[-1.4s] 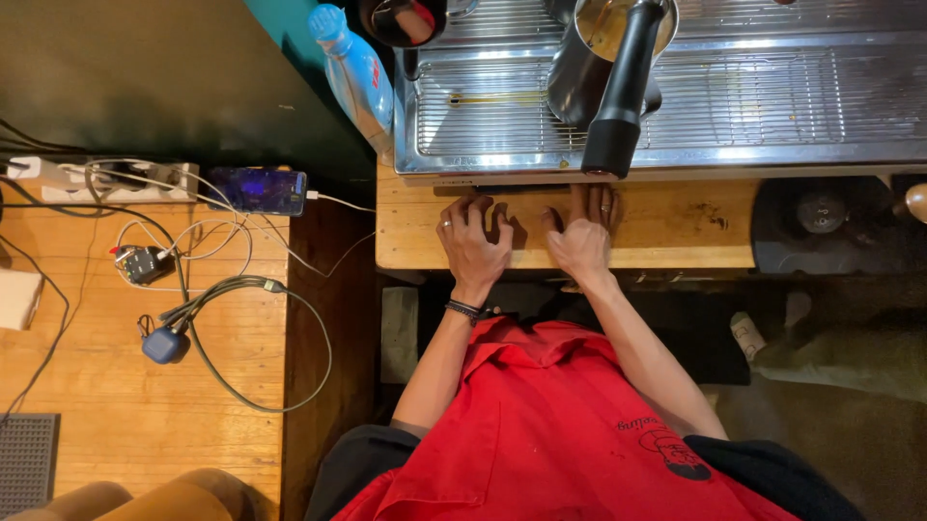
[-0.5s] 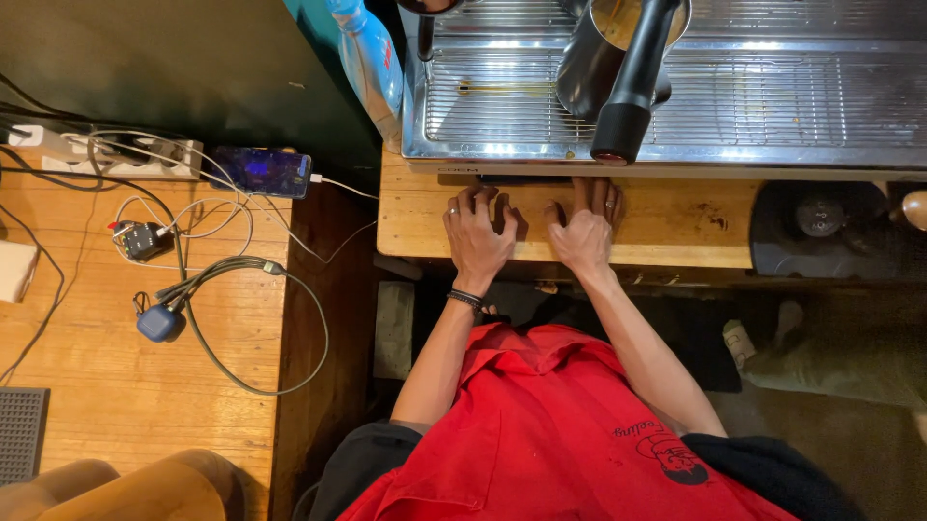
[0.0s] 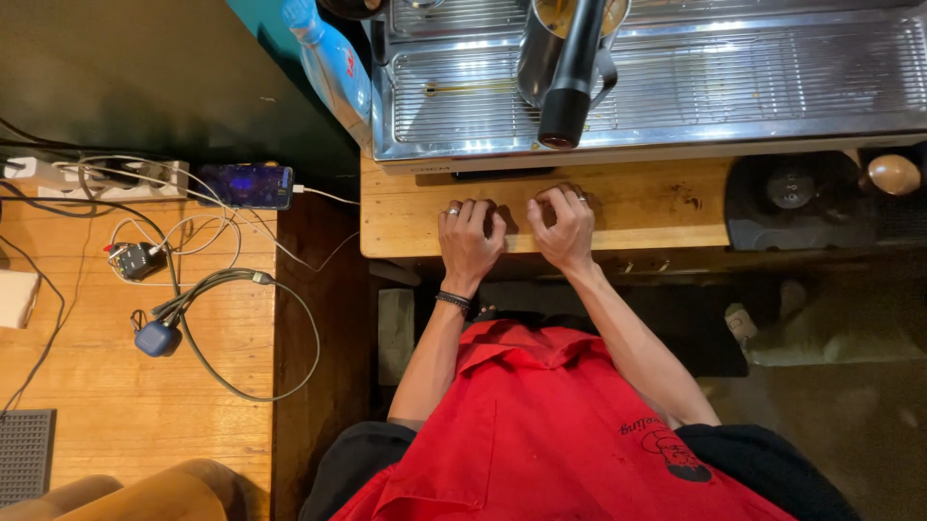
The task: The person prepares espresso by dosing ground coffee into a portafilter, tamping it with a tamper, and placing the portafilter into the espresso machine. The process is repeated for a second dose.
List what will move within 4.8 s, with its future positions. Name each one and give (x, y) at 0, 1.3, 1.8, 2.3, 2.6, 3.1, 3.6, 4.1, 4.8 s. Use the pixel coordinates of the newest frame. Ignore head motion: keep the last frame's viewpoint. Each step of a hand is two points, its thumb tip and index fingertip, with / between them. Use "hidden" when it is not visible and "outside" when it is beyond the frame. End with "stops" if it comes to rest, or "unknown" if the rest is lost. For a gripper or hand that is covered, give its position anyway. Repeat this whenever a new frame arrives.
left hand: (495, 214)/(490, 211) (738, 415)/(742, 414) (803, 377)/(812, 368) (882, 240)/(887, 228) (926, 207)/outside outside outside outside outside
right hand: (529, 202)/(536, 203) (753, 403)/(755, 395) (805, 371)/(807, 364) (901, 247)/(895, 238) outside outside outside outside outside

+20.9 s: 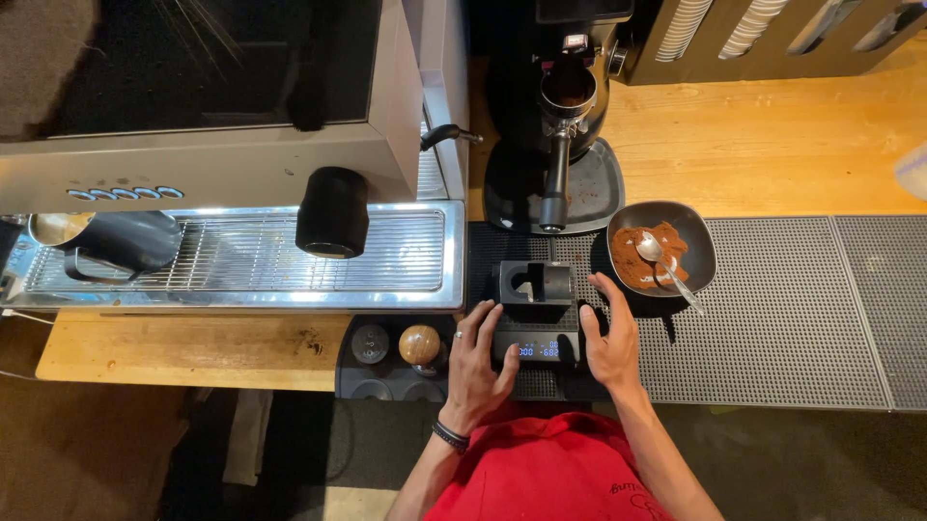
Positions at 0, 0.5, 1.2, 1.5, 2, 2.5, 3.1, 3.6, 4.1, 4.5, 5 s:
steel portafilter with black handle: (561, 136) (561, 136) (578, 137) (578, 214) (578, 268) (560, 283) (570, 288) stops
metal spoon: (668, 271) (668, 271) (668, 271) (668, 271) (668, 271) (668, 271) (668, 271) (673, 262) (678, 245) (674, 257) (668, 251)
left hand: (513, 345)/(501, 305) (523, 307)/(518, 276) (531, 294)/(529, 266) (522, 297)/(520, 269) (497, 308)/(497, 287) (499, 315)/(496, 293) (536, 329)/(531, 304) (584, 340)/(585, 321) (581, 338)/(581, 319) (570, 338)/(570, 319) (546, 335)/(544, 315)
right hand: (585, 304)/(598, 275) (545, 245)/(586, 207) (574, 175)/(588, 172) (585, 232)/(590, 229) (586, 286)/(592, 263) (579, 302)/(589, 281) (680, 302)/(702, 282) (694, 293)/(696, 316) (704, 266)/(697, 258) (719, 275)/(702, 275) (745, 260)/(722, 263)

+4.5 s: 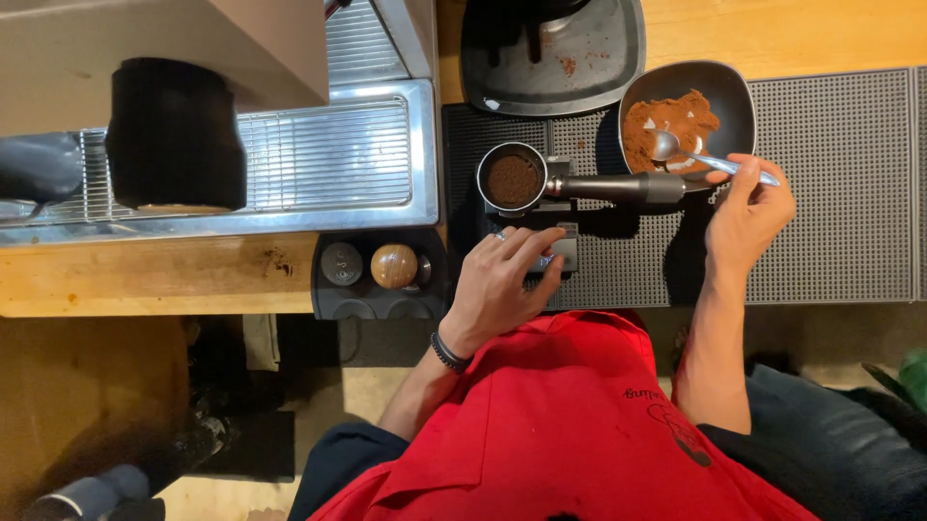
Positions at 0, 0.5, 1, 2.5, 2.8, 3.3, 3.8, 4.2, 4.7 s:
metal spoon: (708, 159) (709, 152) (505, 221) (702, 179) (701, 172) (611, 176) (553, 229) (730, 183) (699, 174)
left hand: (560, 256)/(561, 234) (531, 254)/(529, 231) (488, 241)/(485, 217) (560, 256)/(559, 234) (544, 253)/(545, 230) (497, 245)/(494, 220) (496, 242)/(491, 220) (527, 248)/(523, 222) (536, 256)/(532, 230)
right hand: (752, 160)/(729, 160) (792, 140)/(761, 145) (580, 220)/(570, 202) (764, 169)/(735, 175) (772, 168)/(741, 168) (735, 138)/(706, 147) (669, 206)/(652, 183) (808, 167)/(781, 162) (756, 155)/(733, 155)

